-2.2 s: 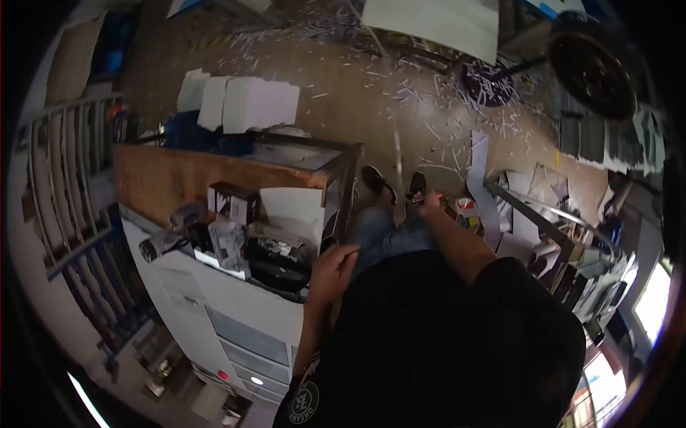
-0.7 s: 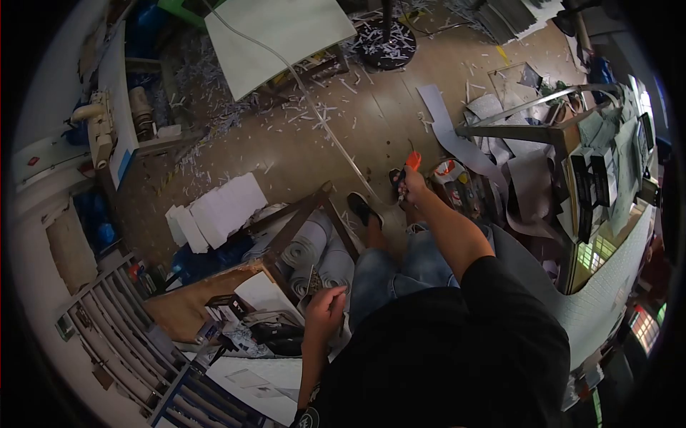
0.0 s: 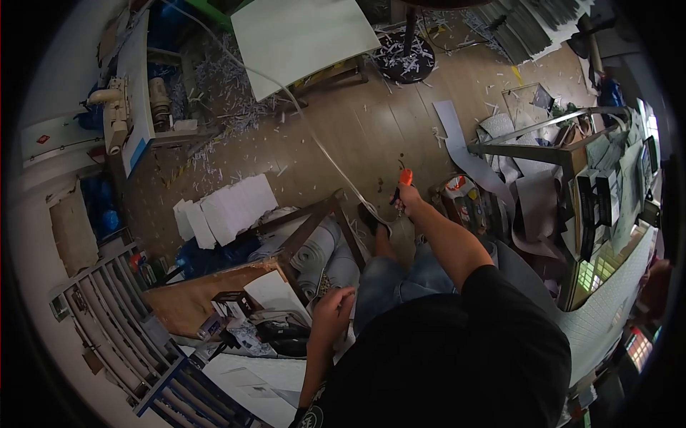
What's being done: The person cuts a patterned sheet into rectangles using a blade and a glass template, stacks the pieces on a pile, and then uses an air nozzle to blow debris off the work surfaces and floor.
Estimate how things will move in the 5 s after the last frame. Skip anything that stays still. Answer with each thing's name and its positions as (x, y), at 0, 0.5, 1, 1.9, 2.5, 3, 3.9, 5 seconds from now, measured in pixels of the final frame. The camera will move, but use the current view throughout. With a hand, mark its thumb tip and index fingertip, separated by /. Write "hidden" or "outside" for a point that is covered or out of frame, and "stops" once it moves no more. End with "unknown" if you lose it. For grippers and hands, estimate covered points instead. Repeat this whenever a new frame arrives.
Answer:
orange air blow gun with hose: (405, 179) (477, 93) (525, 39) (461, 129) (449, 174) (448, 201) (455, 195) (451, 219)
left hand: (353, 298)/(354, 290) (356, 284)/(357, 272) (353, 275)/(355, 262) (366, 279)/(368, 265) (361, 288)/(362, 275) (366, 292)/(365, 279) (377, 293)/(376, 279) (438, 244)/(436, 215)
right hand: (397, 183)/(393, 192) (469, 103)/(450, 118) (504, 44)/(481, 67) (436, 134)/(431, 138) (438, 178)/(432, 190) (431, 212)/(432, 216) (443, 200)/(436, 209) (427, 210)/(417, 223)

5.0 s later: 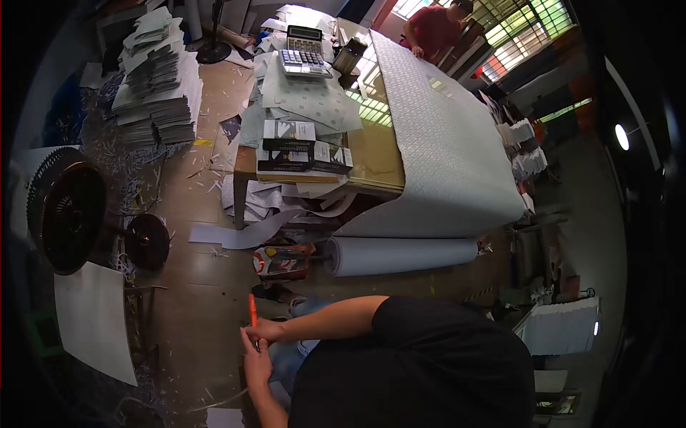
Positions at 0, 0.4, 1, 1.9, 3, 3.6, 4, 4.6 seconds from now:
orange air blow gun with hose: (253, 314) (246, 345) (246, 363) (244, 337) (218, 262) (235, 276) (209, 310) (204, 401)
left hand: (262, 340)/(242, 329) (256, 364)/(253, 368) (254, 375)/(252, 380) (253, 356)/(246, 357) (243, 345)/(225, 336) (262, 361)/(255, 365) (249, 360)/(241, 355) outside
right hand: (242, 328)/(251, 338) (270, 293)/(273, 300) (262, 233)/(260, 222) (300, 248)/(303, 240) (218, 295)/(211, 286) (243, 301)/(234, 278) (224, 335)/(191, 318) (200, 391)/(188, 394)

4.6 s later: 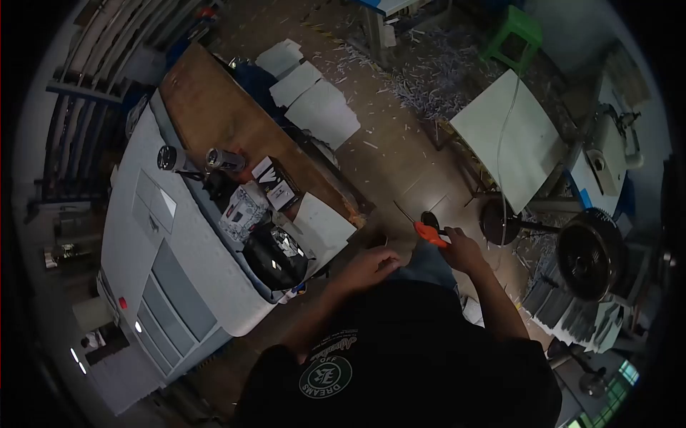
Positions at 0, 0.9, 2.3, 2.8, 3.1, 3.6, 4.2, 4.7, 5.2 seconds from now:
orange air blow gun with hose: (431, 233) (445, 233) (376, 272) (352, 269) (323, 303) (319, 328) (332, 328) (322, 323) (343, 299)
left hand: (397, 267)/(398, 258) (439, 340)/(442, 339) (460, 334)/(461, 330) (449, 334)/(447, 331) (429, 356)/(429, 356) (442, 339)/(436, 338) (430, 347)/(429, 344) (440, 340)/(438, 336) (436, 343)/(433, 340)
right hand: (443, 248)/(448, 229) (457, 227)/(456, 222) (393, 269)/(388, 263) (361, 271)/(357, 263) (333, 303)/(333, 295) (329, 328)/(326, 319) (341, 325)/(338, 316) (330, 323)/(331, 312) (351, 296)/(353, 286)

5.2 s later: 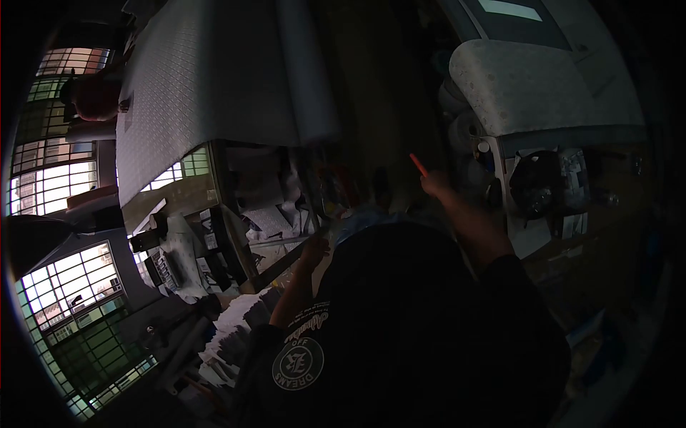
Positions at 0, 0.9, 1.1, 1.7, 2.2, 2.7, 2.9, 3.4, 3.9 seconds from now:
orange air blow gun with hose: (419, 166) (455, 217) (450, 218) (446, 210) (428, 144) (433, 120) (426, 130) (428, 124) (408, 110)
left hand: (326, 241)/(327, 238) (330, 243)/(333, 241) (328, 240)/(331, 240) (326, 238)/(326, 239) (315, 232)/(317, 225) (304, 196)/(306, 194) (312, 206)/(313, 203) (317, 177)/(319, 177) (320, 194)/(322, 193)
right hand: (420, 179)/(427, 184) (449, 227)/(450, 209) (445, 230)/(448, 210) (442, 220)/(442, 198) (422, 150)/(430, 157) (427, 125)/(435, 136) (424, 137)/(431, 143) (420, 132)/(430, 140) (403, 119)/(413, 129)

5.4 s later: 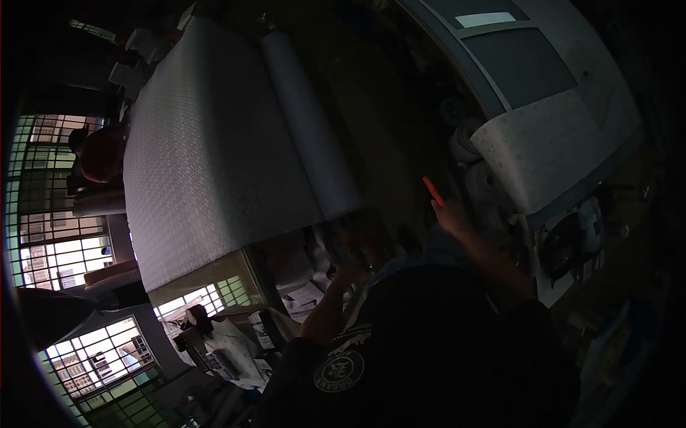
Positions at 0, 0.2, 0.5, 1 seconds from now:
orange air blow gun with hose: (433, 193) (426, 196) (434, 196) (419, 180)
left hand: (356, 261)/(362, 262) (378, 198)/(388, 203) (402, 156)/(413, 157) (401, 147)/(402, 150)
right hand: (432, 202)/(443, 213) (427, 208)/(439, 216) (434, 209)/(443, 211) (430, 197)/(433, 202)

